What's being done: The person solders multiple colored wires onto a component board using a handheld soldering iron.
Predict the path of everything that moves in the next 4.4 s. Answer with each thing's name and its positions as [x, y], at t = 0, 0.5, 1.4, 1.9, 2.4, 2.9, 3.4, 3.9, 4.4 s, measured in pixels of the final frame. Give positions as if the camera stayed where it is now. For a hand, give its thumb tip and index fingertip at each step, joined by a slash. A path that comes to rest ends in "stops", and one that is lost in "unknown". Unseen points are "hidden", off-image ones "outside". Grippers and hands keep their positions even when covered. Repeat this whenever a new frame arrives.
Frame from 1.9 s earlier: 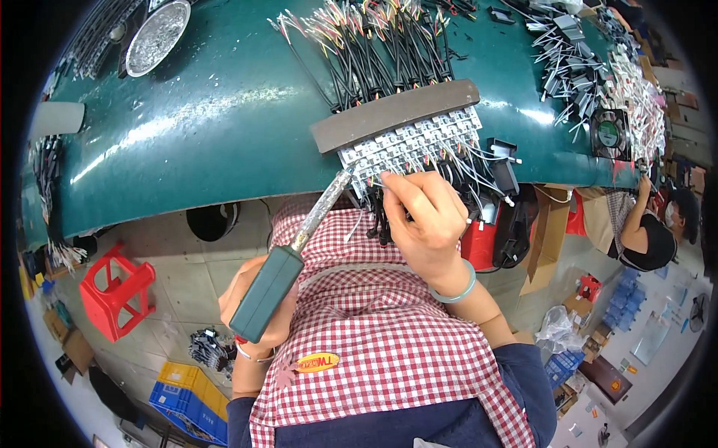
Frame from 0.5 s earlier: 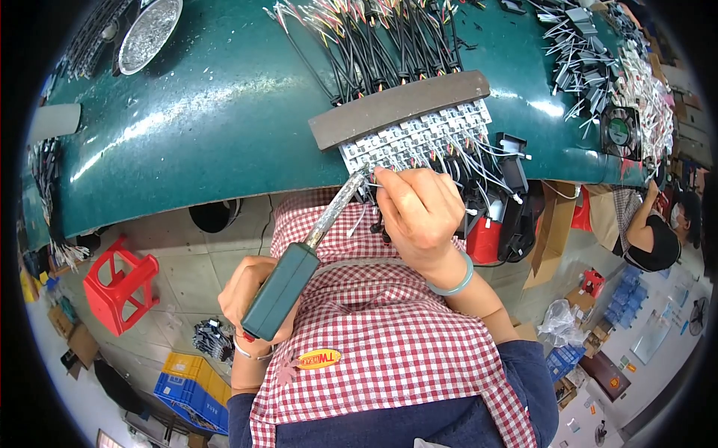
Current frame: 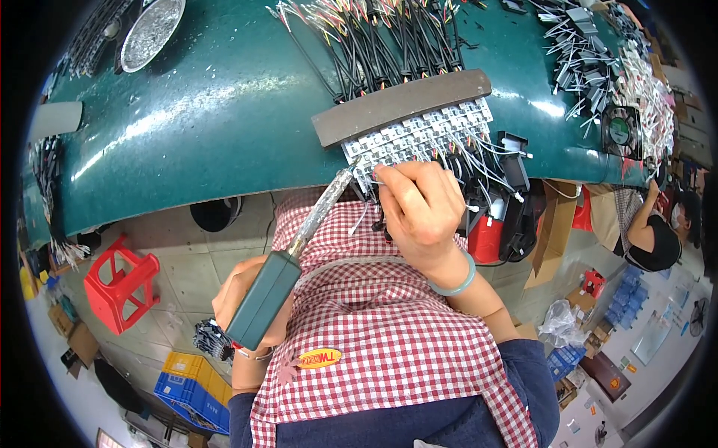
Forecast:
green soldering gun: [275, 278] [278, 273] [290, 268] [260, 276] [278, 264] [284, 260] [265, 268] [63, 158] [67, 203]
left hand: [288, 284]/[273, 268] [287, 282]/[273, 263] [293, 282]/[285, 271] [277, 285]/[265, 271] [289, 276]/[277, 262] [292, 273]/[281, 260] [278, 277]/[268, 264] [98, 177]/[85, 170] [106, 191]/[86, 179]
right hand: [386, 181]/[384, 169] [384, 180]/[383, 169] [383, 180]/[383, 170] [388, 186]/[387, 177] [380, 171]/[383, 168] [379, 171]/[382, 168] [379, 171]/[383, 169] [446, 186]/[457, 163] [445, 198]/[462, 168]

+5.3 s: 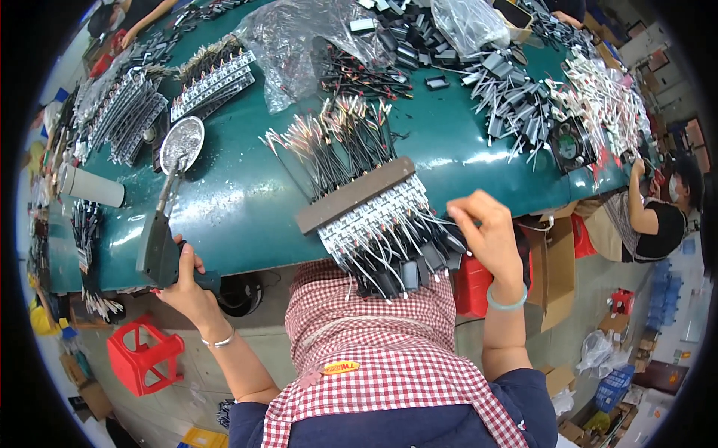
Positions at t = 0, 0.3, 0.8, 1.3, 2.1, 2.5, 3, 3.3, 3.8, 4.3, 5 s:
green soldering gun: [158, 237] [136, 222] [203, 201] [308, 180] [336, 200] [344, 193] [350, 187] [348, 191] [356, 202] [349, 201] [331, 245]
short black cable with colored leads: hidden hidden [329, 95] [358, 219] [380, 233] [388, 236] [389, 237] [389, 235] [390, 243] [396, 236] [429, 215]
left hand: [180, 248]/[170, 239] [164, 233]/[150, 225] [240, 222]/[216, 200] [345, 221]/[327, 185] [366, 241]/[349, 200] [368, 230]/[357, 196] [362, 231]/[364, 197] [370, 238]/[371, 205] [372, 243]/[372, 205] [379, 238]/[363, 201] [353, 272]/[348, 239]
right hand: [452, 210]/[453, 208] [375, 94]/[381, 94] [332, 105]/[332, 92] [363, 226]/[362, 208] [380, 240]/[382, 220] [382, 244]/[386, 221] [386, 246]/[386, 227] [387, 245]/[387, 228] [388, 252]/[388, 229] [392, 245]/[402, 225] [422, 216]/[430, 203]

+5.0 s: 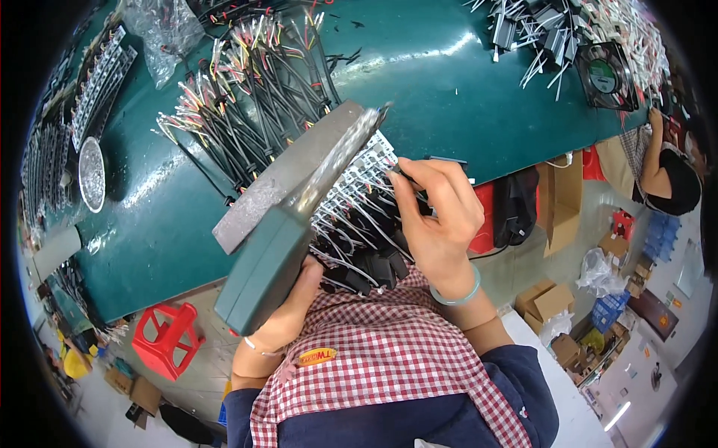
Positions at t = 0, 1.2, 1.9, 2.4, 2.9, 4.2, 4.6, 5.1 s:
green soldering gun: [277, 246] [302, 263] [296, 268] [290, 277] [301, 266] [283, 271] [291, 271] [296, 270]
left hand: [314, 271]/[296, 236] [313, 277]/[307, 264] [308, 280]/[302, 263] [304, 288]/[296, 273] [309, 283]/[303, 263] [299, 288]/[290, 267] [305, 285]/[298, 268] [305, 285]/[298, 269]

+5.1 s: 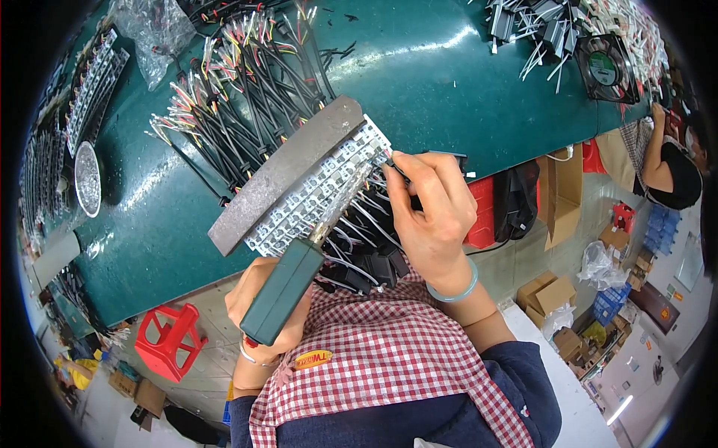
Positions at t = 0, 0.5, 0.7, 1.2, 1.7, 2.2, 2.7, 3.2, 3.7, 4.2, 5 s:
green soldering gun: [294, 270] [123, 346] [106, 344] [193, 285] [267, 252] [270, 251] [263, 254] [268, 250] [121, 345] [209, 311] [292, 273]
short black cable with colored leads: [402, 172] [404, 171] [399, 174] [402, 169] [406, 171] [406, 173] [406, 173] [406, 173] [402, 173] [408, 175] [408, 191]
left hand: [303, 285]/[296, 269] [161, 318]/[137, 300] [135, 317]/[116, 314] [239, 305]/[197, 270] [285, 278]/[268, 255] [291, 278]/[272, 244] [288, 278]/[267, 254] [291, 277]/[272, 250] [144, 321]/[123, 306] [233, 297]/[209, 281] [302, 286]/[290, 264]

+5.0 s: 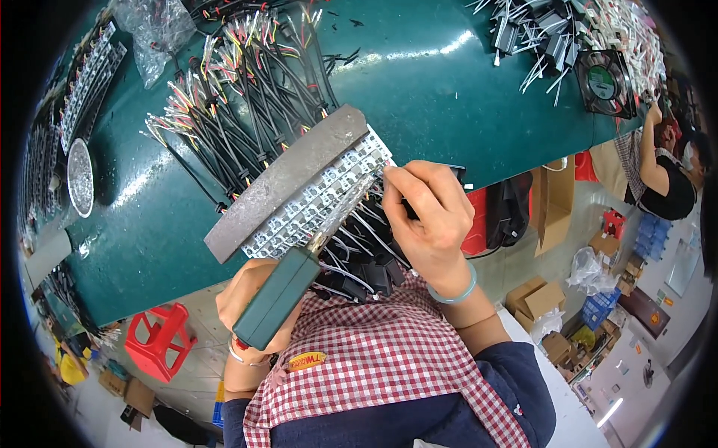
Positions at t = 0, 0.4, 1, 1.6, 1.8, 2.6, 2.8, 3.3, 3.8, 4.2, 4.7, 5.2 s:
green soldering gun: [288, 280] [242, 299] [77, 306] [109, 308] [111, 297] [241, 176] [248, 194] [248, 200] [251, 193] [256, 195] [260, 196] [262, 197]
short black cable with colored leads: [406, 202] [405, 200] [429, 204] [429, 204] [429, 204] hidden hidden hidden hidden hidden hidden hidden
short black cable with colored leads: hidden hidden hidden hidden outside [345, 222] [343, 244] [337, 238] [347, 235] [351, 245] [356, 249] [359, 251]
left hand: [298, 292]/[286, 271] [263, 292]/[245, 283] [97, 307]/[92, 289] [136, 322]/[126, 298] [139, 309]/[128, 283] [300, 223]/[270, 180] [313, 244]/[284, 195] [309, 239]/[279, 194] [316, 233]/[286, 186] [310, 237]/[291, 191] [312, 243]/[307, 196] [314, 251]/[312, 201]
right hand: [392, 182]/[394, 169] [392, 181]/[394, 169] [459, 129]/[460, 115] outside outside [361, 231]/[353, 219] [356, 249]/[348, 234] [336, 248]/[334, 225] [347, 239]/[352, 219] [349, 247]/[354, 232] [346, 255]/[355, 233] [347, 259]/[358, 240]

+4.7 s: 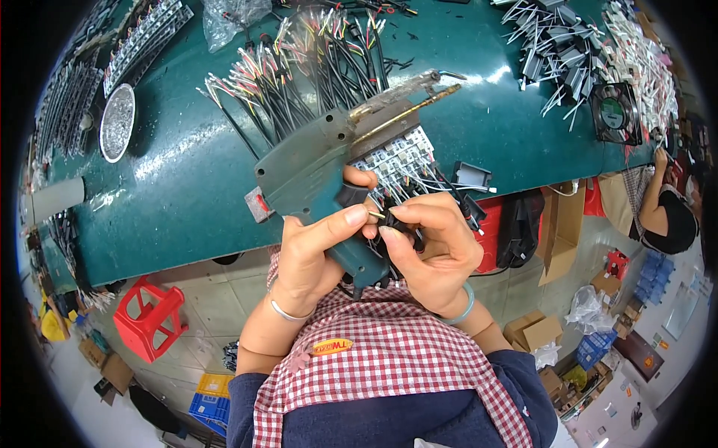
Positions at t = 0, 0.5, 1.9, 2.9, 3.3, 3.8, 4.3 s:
green soldering gun: [316, 159] [320, 159] [296, 252] [305, 254] [308, 255] [300, 261] [302, 268]
short black cable with colored leads: [395, 223] [398, 224] [430, 193] [427, 191] stops
left hand: [359, 208]/[356, 170] [361, 214]/[361, 173] [315, 271]/[305, 247] [319, 270]/[314, 252] [319, 269]/[317, 255] [314, 273]/[311, 258] [318, 277]/[312, 258]
right hand: [381, 232]/[397, 207] [382, 235]/[399, 212] [417, 186]/[429, 174] [413, 185]/[425, 176] stops

